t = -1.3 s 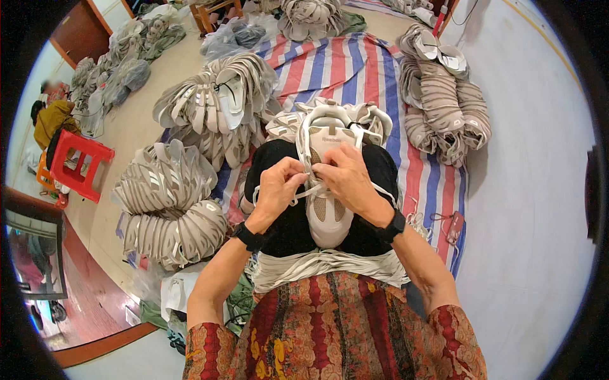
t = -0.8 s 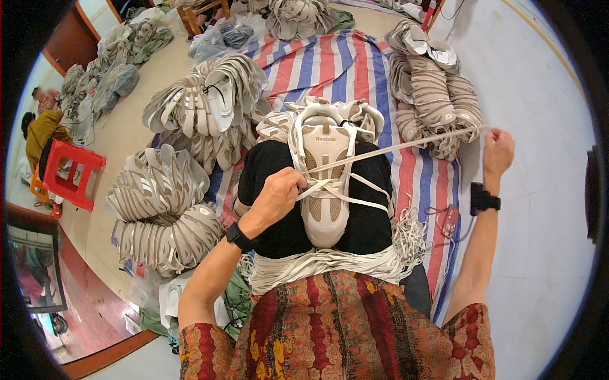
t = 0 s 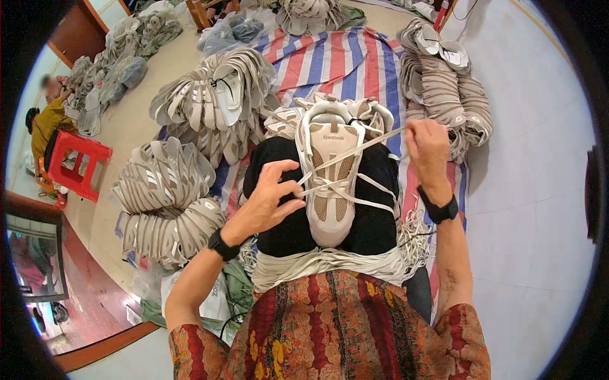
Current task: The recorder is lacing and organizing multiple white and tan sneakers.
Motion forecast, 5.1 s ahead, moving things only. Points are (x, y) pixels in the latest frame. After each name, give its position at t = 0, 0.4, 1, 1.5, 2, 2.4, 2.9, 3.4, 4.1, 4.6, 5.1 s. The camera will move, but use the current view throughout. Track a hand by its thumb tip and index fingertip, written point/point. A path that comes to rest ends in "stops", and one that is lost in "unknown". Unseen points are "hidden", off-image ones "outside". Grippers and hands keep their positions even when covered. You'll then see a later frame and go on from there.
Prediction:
white shoelace: (329, 182) (323, 183) (339, 180) (344, 184) (327, 173) (329, 178) (329, 173) (326, 174) (330, 172) (335, 175) (317, 175)
left hand: (302, 204)/(295, 197) (310, 190)/(298, 182) (341, 162)/(341, 158) (346, 175)/(349, 167) (157, 148)/(155, 142) (287, 165)/(286, 153) (200, 139)/(193, 132) (223, 164)/(215, 153) (250, 169)/(249, 172) (118, 232)/(120, 234) (112, 198)/(115, 190)
right hand: (400, 137)/(400, 133) (336, 170)/(333, 162) (359, 169)/(353, 152) (358, 171)/(365, 165) (355, 162)/(351, 156) (361, 227)/(351, 199) (363, 178)/(356, 154) (354, 183)/(355, 163) (385, 158)/(387, 160) (528, 181)/(528, 185) (493, 191)/(487, 178)

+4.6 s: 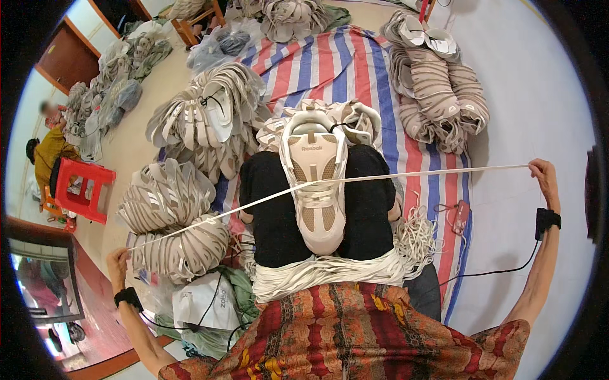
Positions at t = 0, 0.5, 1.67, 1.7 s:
left hand: (126, 253)/(128, 255) (117, 222)/(119, 214) (295, 165)/(300, 162) (281, 162)/(285, 158)
right hand: (529, 167)/(529, 171) (490, 184)/(483, 170) (346, 173)/(350, 168) (347, 169)/(352, 161)

